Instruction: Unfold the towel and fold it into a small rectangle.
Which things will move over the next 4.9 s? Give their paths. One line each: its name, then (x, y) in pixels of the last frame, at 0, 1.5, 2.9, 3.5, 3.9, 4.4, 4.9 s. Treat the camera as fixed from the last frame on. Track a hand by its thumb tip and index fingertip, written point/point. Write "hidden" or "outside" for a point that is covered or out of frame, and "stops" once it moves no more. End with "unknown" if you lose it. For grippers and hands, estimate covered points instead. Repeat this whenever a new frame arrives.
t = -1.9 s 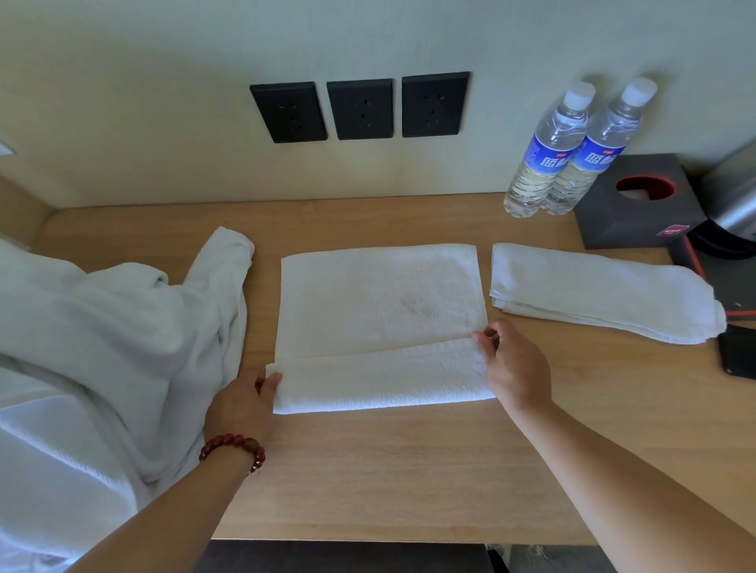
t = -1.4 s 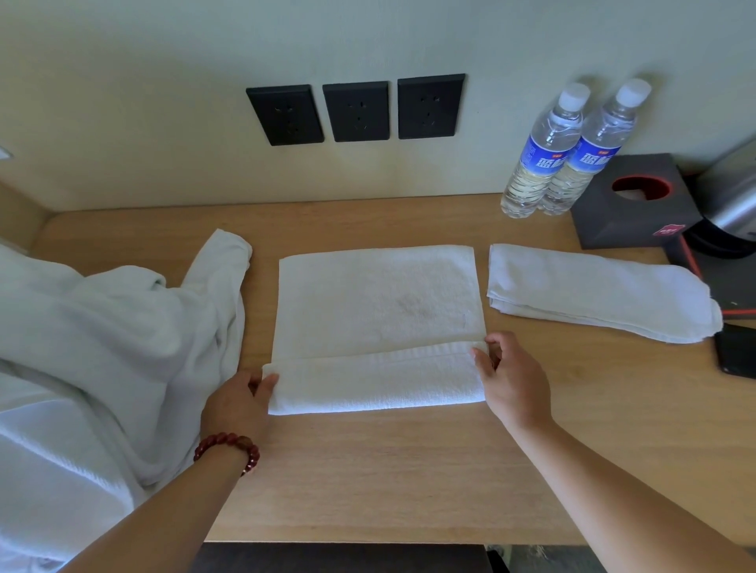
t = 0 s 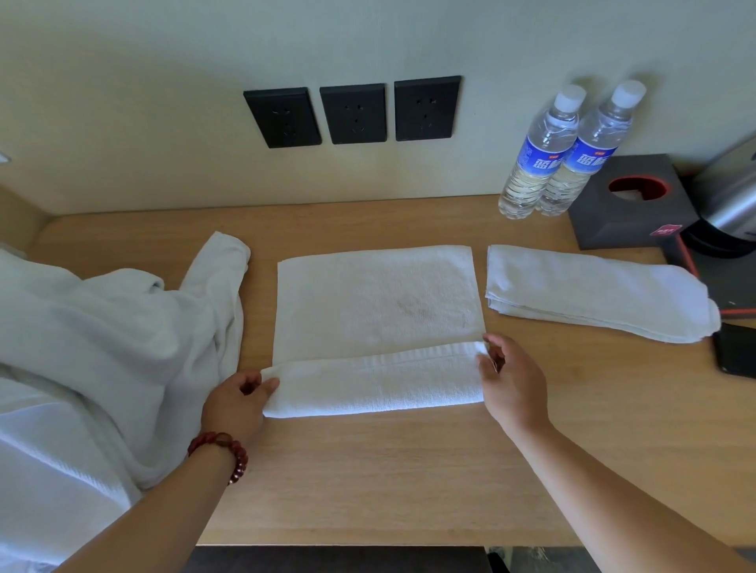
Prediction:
small white hand towel: (378, 332) (374, 355) (376, 355) (373, 363) (374, 390) (375, 392) (378, 399)
left hand: (272, 378)/(265, 381) (253, 319)/(249, 330) (264, 312)/(256, 315) (235, 382)/(235, 387) (232, 470)/(229, 482) (242, 453)/(243, 463) (258, 443)/(256, 452)
right hand: (482, 355)/(487, 336) (479, 298)/(482, 293) (475, 297)/(481, 297) (499, 360)/(498, 350) (498, 436)/(493, 430) (504, 429)/(494, 426) (499, 429)/(502, 421)

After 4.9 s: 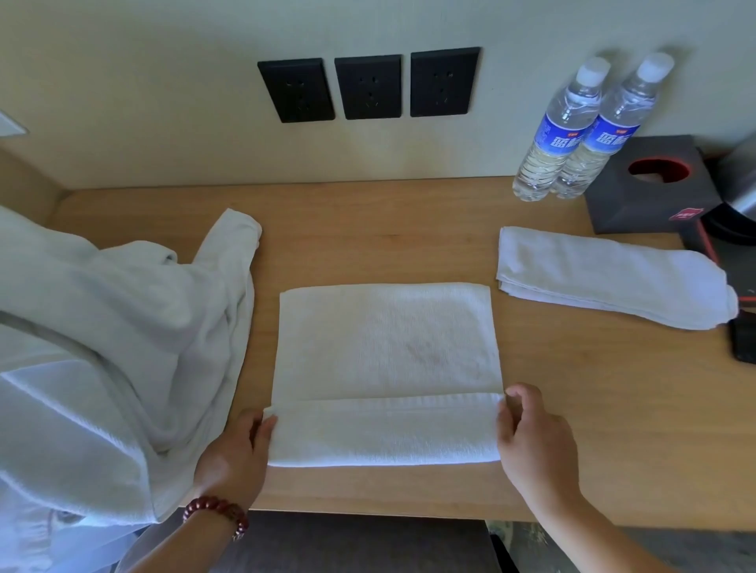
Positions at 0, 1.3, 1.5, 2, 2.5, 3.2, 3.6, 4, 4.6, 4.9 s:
small white hand towel: (386, 376) (393, 313) (391, 308) (391, 310) (393, 314) (393, 304) (392, 304) (392, 304) (396, 310) (401, 309)
left hand: (268, 414)/(266, 423) (354, 325)/(336, 287) (353, 321)/(336, 283) (321, 351)/(306, 344) (325, 347)/(301, 357) (311, 305)/(294, 333) (308, 307)/(284, 299) (367, 346)/(357, 308) (351, 244)/(324, 204) (347, 250)/(336, 230)
right hand: (506, 408)/(509, 400) (413, 316)/(423, 278) (412, 304)/(422, 271) (454, 332)/(455, 313) (474, 337)/(481, 322) (477, 310)/(483, 310) (478, 308)/(478, 273) (440, 270)/(433, 245) (461, 233)/(447, 223) (473, 230)/(459, 218)

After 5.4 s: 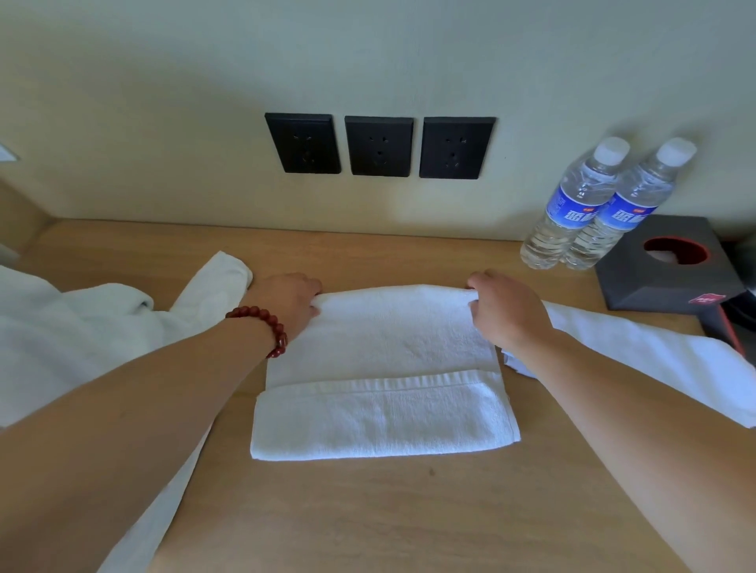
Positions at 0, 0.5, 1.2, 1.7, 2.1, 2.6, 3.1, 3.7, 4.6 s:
small white hand towel: (387, 373) (381, 388) (374, 409) (374, 419) (375, 431) (368, 438) (367, 423) (369, 424) (374, 421)
left hand: (319, 300)/(314, 294) (280, 331)/(287, 325) (257, 429)/(269, 429) (252, 469)/(272, 463) (259, 504)/(281, 493) (261, 513)/(272, 515) (250, 475)/(268, 476) (331, 410)/(309, 361) (354, 404)/(336, 357)
right hand: (480, 298)/(472, 285) (501, 338)/(490, 322) (512, 415)/(496, 409) (513, 429)/(494, 417) (518, 443)/(496, 419) (487, 445)/(486, 424) (408, 412)/(415, 363) (406, 413)/(417, 366) (406, 407)/(418, 365)

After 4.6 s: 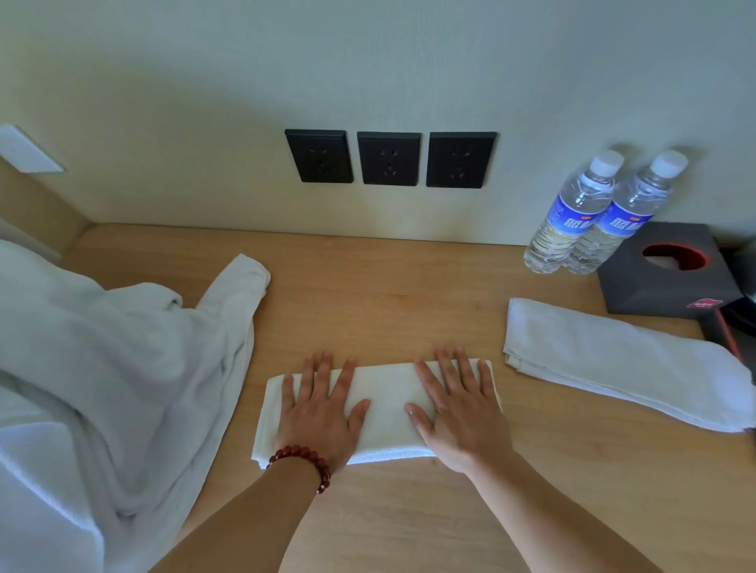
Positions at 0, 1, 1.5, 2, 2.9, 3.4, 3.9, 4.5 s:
small white hand towel: (382, 412) (384, 412) (386, 412) (372, 411) (365, 409) (374, 410) (374, 408) (375, 416)
left hand: (363, 396)/(347, 353) (355, 393)/(346, 353) (363, 398)/(349, 354) (332, 393)/(321, 362) (322, 400)/(309, 357) (295, 403)/(286, 365) (296, 391)/(280, 366) (279, 397)/(243, 418)
right hand: (412, 401)/(424, 362) (418, 396)/(435, 355) (418, 397)/(437, 356) (378, 391)/(393, 342) (352, 395)/(370, 349) (320, 396)/(340, 354) (370, 366)/(392, 337) (452, 392)/(468, 399)

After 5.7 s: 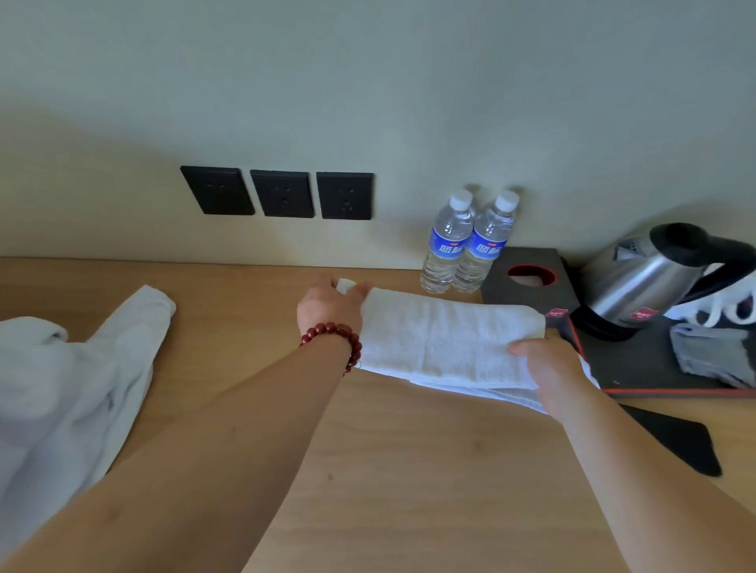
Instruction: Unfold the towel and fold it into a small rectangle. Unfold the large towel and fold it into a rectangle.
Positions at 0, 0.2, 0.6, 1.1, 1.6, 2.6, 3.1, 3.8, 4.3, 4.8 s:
small white hand towel: (446, 340) (469, 348) (480, 364) (480, 365) (473, 365) (460, 355) stops
large white bath towel: (59, 396) (59, 396) (59, 396) (59, 396) (59, 396) (59, 396) (59, 396) (59, 396) (59, 396) outside
left hand: (364, 276)/(330, 276) (402, 292)/(380, 290) (414, 312)/(415, 298) (425, 317)/(418, 347) (429, 316)/(403, 290) (462, 363)/(443, 325) (451, 365)/(427, 327) (102, 362)/(91, 327) outside outside
right hand: (508, 336)/(528, 323) (538, 356)/(547, 346) (572, 371)/(576, 372) (591, 375)/(593, 378) (563, 387)/(574, 353) (512, 373)/(524, 338) (512, 366)/(524, 333) (276, 439)/(285, 413) (116, 348)/(136, 331) outside

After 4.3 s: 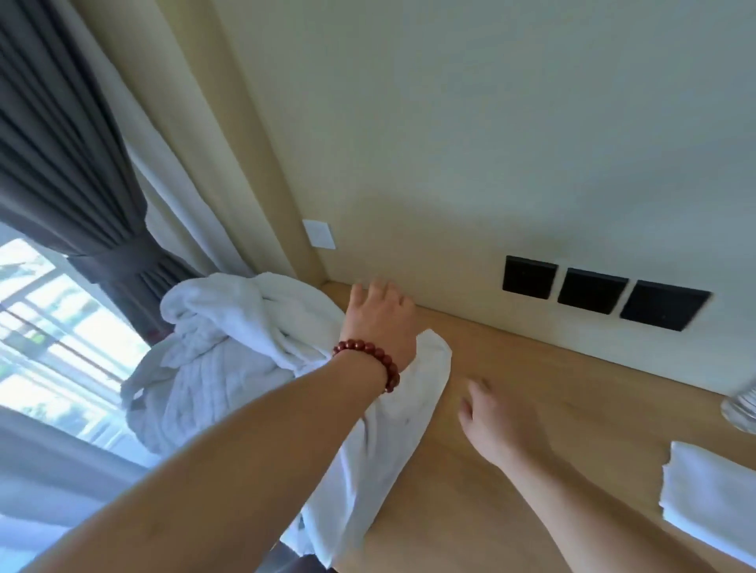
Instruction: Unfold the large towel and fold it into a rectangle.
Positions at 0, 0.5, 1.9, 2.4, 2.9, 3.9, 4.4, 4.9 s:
large white bath towel: (301, 321) (295, 312) (439, 312) (503, 385) (580, 399) (584, 357) (624, 319) (669, 324)
left hand: (399, 318)/(396, 302) (182, 316)/(190, 297) (341, 192)/(353, 170) outside outside outside outside outside
right hand: (459, 390)/(463, 378) (248, 335)/(273, 340) (454, 133)/(443, 137) outside unknown

